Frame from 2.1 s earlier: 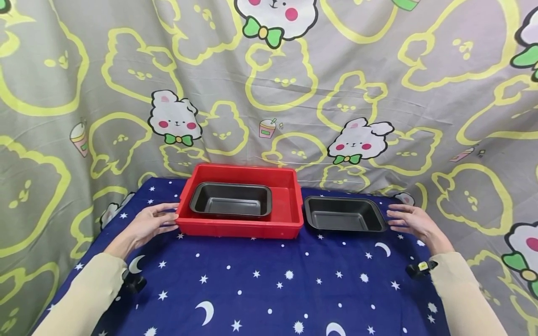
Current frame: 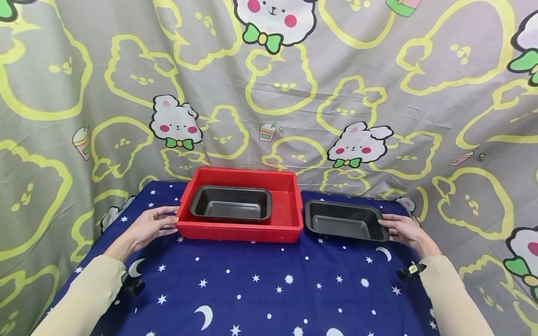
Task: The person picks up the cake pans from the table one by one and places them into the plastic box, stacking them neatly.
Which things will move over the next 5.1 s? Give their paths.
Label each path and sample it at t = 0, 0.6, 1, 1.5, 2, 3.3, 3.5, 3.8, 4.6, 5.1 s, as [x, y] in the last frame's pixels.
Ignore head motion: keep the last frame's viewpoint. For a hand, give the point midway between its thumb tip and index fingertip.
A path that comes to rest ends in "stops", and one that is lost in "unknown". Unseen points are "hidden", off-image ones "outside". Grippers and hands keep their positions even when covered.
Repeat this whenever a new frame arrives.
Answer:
dark metal loaf pan: [346, 221] [347, 223] [348, 224] [348, 224] [350, 224] [357, 205] [356, 201] [352, 195] [328, 185] [312, 183]
right hand: [383, 220] [385, 226] [386, 227] [390, 225] [393, 227] [403, 211] [403, 207] [399, 201] [374, 188] [357, 182]

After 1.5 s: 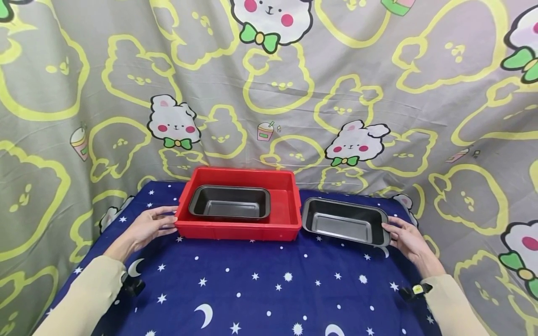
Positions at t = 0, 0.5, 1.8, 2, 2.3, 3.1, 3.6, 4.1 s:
dark metal loaf pan: [346, 222] [348, 221] [355, 202] [354, 199] [350, 193] [326, 183] [310, 181] [294, 183]
right hand: [387, 223] [390, 224] [400, 208] [400, 204] [396, 199] [371, 186] [354, 180] [337, 179]

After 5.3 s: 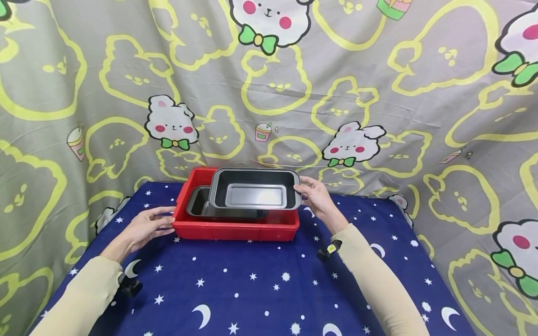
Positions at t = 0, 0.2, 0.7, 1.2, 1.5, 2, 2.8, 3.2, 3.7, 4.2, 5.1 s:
dark metal loaf pan: [256, 189] [251, 192] [240, 194] [234, 196] [231, 197] [230, 198] [227, 200] stops
left hand: [174, 214] [174, 214] [174, 214] [173, 215] [174, 215] [173, 215] [174, 214] [174, 214] [174, 214] [174, 215] [162, 219]
right hand: [294, 184] [290, 185] [279, 187] [271, 190] [267, 190] [264, 192] [264, 195] [265, 197] [265, 198] [266, 198] [283, 196]

